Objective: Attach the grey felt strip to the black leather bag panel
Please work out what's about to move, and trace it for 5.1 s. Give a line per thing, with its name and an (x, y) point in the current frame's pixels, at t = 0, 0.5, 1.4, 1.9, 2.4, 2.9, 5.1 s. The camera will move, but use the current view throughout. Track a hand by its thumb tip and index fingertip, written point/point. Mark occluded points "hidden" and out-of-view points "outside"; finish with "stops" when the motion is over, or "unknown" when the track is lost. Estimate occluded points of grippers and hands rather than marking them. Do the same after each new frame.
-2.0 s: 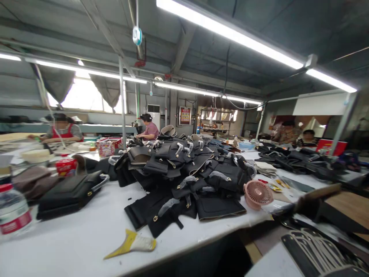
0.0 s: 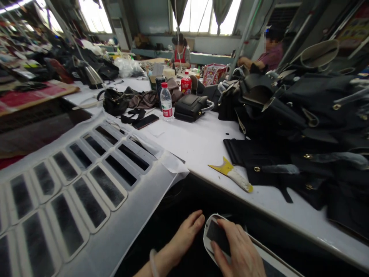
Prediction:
black leather bag with cream panel and grey felt strip: (248, 256) (269, 269) (267, 269) (247, 259) (246, 258) (248, 259) (251, 258)
right hand: (218, 238)/(216, 221) (233, 246)/(226, 228) outside outside outside outside unknown

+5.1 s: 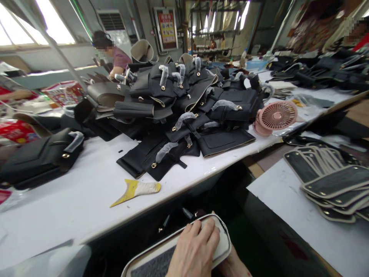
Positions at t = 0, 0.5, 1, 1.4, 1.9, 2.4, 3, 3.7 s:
black leather bag with cream panel and grey felt strip: (176, 254) (176, 253) (175, 256) (175, 264) (178, 264) stops
left hand: (218, 255)/(218, 232) (214, 250)/(217, 230) (206, 247)/(214, 244) (196, 234)/(203, 229) (214, 217)/(221, 222) (213, 217)/(220, 221) (212, 217)/(219, 221) (213, 222)/(220, 223)

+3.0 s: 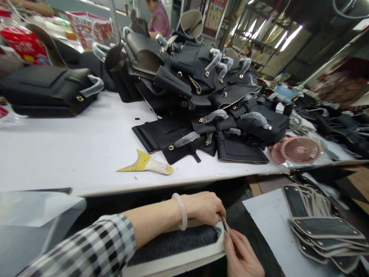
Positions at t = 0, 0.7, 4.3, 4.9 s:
black leather bag with cream panel and grey felt strip: (174, 245) (175, 247) (175, 260) (181, 248)
right hand: (227, 236)/(225, 232) (231, 236)/(225, 234) (140, 266)/(123, 264) (138, 265)/(118, 267)

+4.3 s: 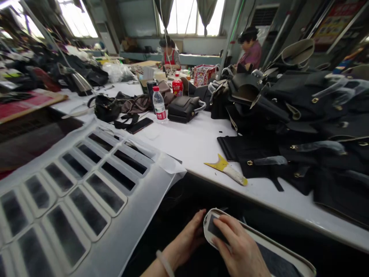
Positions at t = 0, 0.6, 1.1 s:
right hand: (222, 234)/(213, 222) (217, 234)/(207, 223) (215, 232)/(206, 226)

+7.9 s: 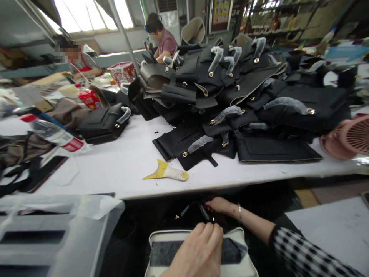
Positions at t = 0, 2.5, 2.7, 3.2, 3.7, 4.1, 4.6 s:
black leather bag with cream panel and grey felt strip: (199, 252) (191, 250) (188, 250) (186, 252) (180, 258) (191, 256) (193, 257)
left hand: (218, 247)/(221, 233) (173, 217)/(174, 228) (174, 218)/(175, 227) (176, 214)/(177, 222) unknown
right hand: (198, 203)/(203, 208) (173, 219)/(188, 234) (163, 225)/(181, 239) (155, 236)/(154, 230) (177, 237)/(170, 224) (210, 235)/(204, 225) (176, 235)/(166, 228)

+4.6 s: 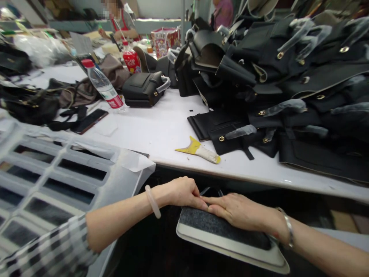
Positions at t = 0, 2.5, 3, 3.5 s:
black leather bag with cream panel and grey felt strip: (225, 230) (223, 231) (224, 227) (226, 222)
left hand: (208, 208)/(200, 206) (254, 244)/(249, 252) unknown
right hand: (210, 207)/(198, 198) outside/(274, 274) unknown

